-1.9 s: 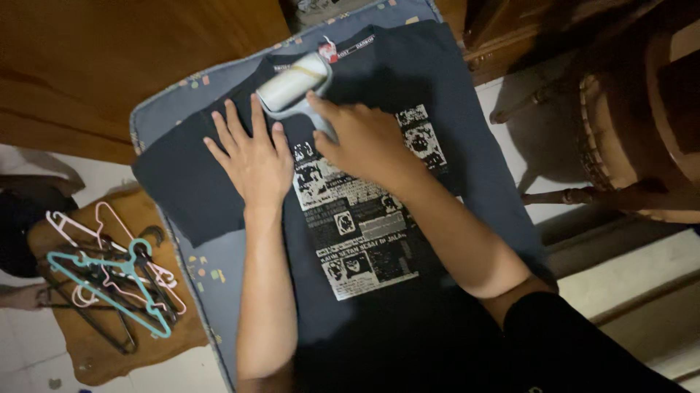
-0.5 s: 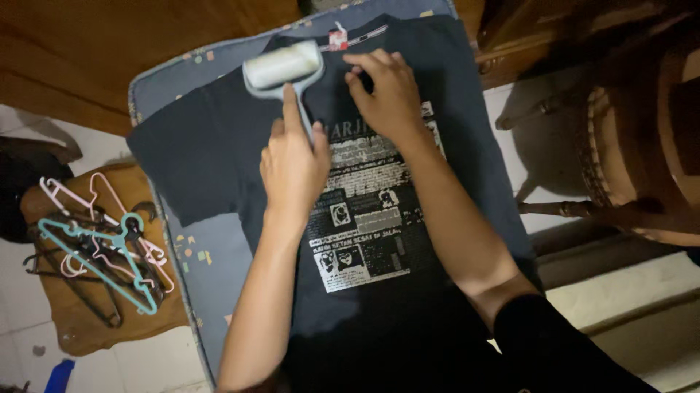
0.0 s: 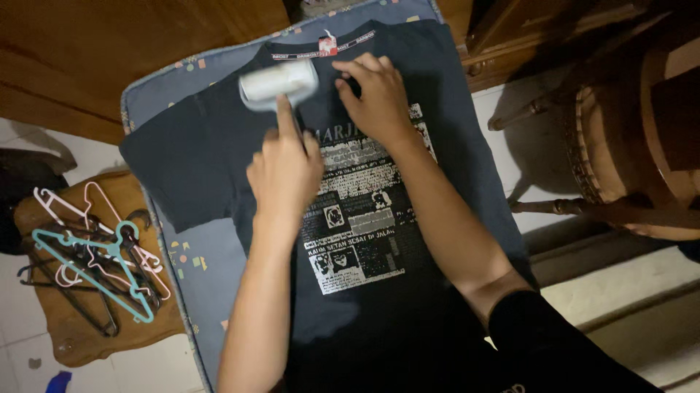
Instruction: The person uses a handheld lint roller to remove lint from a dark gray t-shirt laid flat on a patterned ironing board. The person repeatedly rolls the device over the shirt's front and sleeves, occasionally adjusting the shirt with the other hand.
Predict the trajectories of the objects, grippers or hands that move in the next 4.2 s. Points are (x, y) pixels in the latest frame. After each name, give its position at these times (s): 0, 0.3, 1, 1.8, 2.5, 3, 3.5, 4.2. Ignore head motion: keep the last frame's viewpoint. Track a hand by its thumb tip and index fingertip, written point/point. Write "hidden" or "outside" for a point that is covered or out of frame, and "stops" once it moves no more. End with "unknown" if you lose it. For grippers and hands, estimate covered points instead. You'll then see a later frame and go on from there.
lint roller with pale blue handle: (280, 87) (282, 87) (289, 102) (267, 126) (258, 111) (250, 90) (254, 111) (260, 124)
left hand: (308, 139)/(277, 97) (311, 136)/(281, 94) (317, 159)/(283, 113) (298, 177)/(264, 136) (292, 165)/(255, 125) (284, 144)/(247, 105) (287, 164)/(251, 125) (290, 178)/(254, 138)
right hand: (339, 84)/(334, 66) (345, 77)/(341, 59) (343, 81)/(342, 54) (322, 109)/(317, 74) (318, 112)/(312, 78) stops

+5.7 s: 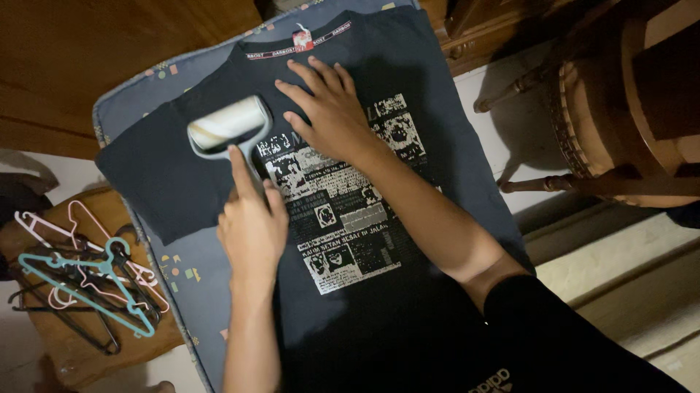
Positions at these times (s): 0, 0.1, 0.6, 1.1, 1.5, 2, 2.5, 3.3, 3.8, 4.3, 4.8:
lint roller with pale blue handle: (231, 129) (236, 137) (218, 98) (224, 115) (216, 113) (209, 107) (197, 183) (193, 196) (174, 171) (200, 217) (164, 144)
left hand: (268, 182)/(226, 146) (272, 190)/(230, 154) (261, 153)/(216, 116) (268, 171)/(222, 136) (262, 169)/(217, 130) (255, 158)/(209, 122) (241, 233)/(196, 200) (237, 238)/(195, 213) (222, 208)/(178, 183) (241, 254)/(202, 227) (211, 180)/(164, 156)
right hand: (289, 117)/(280, 83) (289, 118)/(280, 84) (290, 117)/(280, 82) (289, 117)/(280, 82) (288, 118)/(279, 85) (287, 117)/(275, 84) (278, 122)/(266, 91) (265, 152)/(248, 124) stops

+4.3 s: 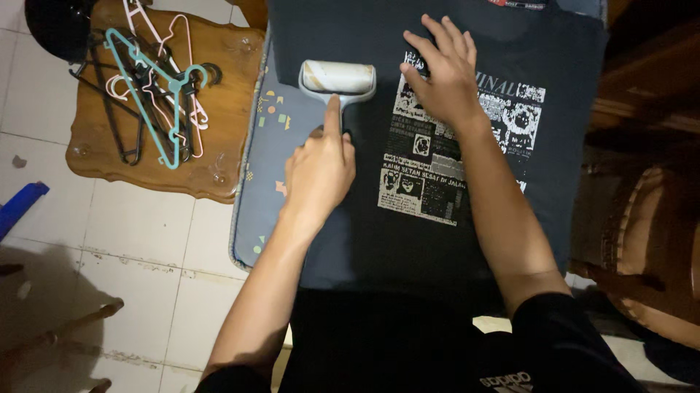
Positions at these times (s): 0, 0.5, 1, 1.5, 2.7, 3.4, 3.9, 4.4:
lint roller with pale blue handle: (337, 84) (342, 5) (337, 15) (336, 8) (332, 87) (345, 13) (338, 22) hidden
left hand: (346, 137)/(331, 94) (353, 64)/(334, 16) (349, 77)/(332, 27) (346, 60)/(328, 9) (334, 143)/(323, 94) (345, 46)/(335, 6) (342, 67)/(330, 30) (350, 7)/outside
right hand: (404, 69)/(409, 37) (404, 69)/(408, 35) (403, 71)/(408, 37) (401, 71)/(404, 36) (392, 81)/(392, 43) stops

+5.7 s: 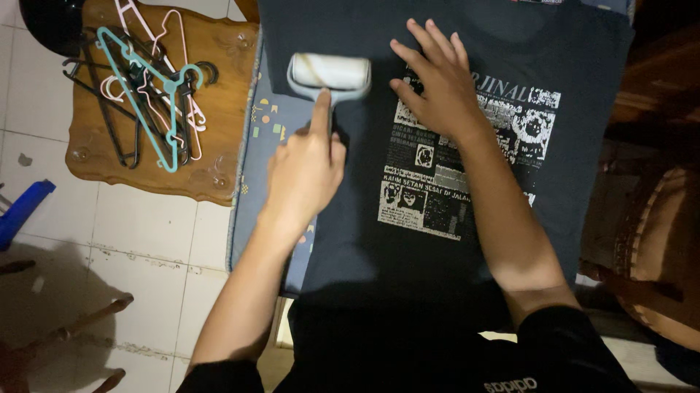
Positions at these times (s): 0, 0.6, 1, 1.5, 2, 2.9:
lint roller with pale blue handle: (329, 79) (328, 65) (327, 90) (339, 1) outside (327, 50)
left hand: (335, 140)/(321, 88) (337, 128)/(322, 78) (331, 149)/(319, 98) (342, 49)/outside (341, 53)/outside (335, 112)/(319, 60)

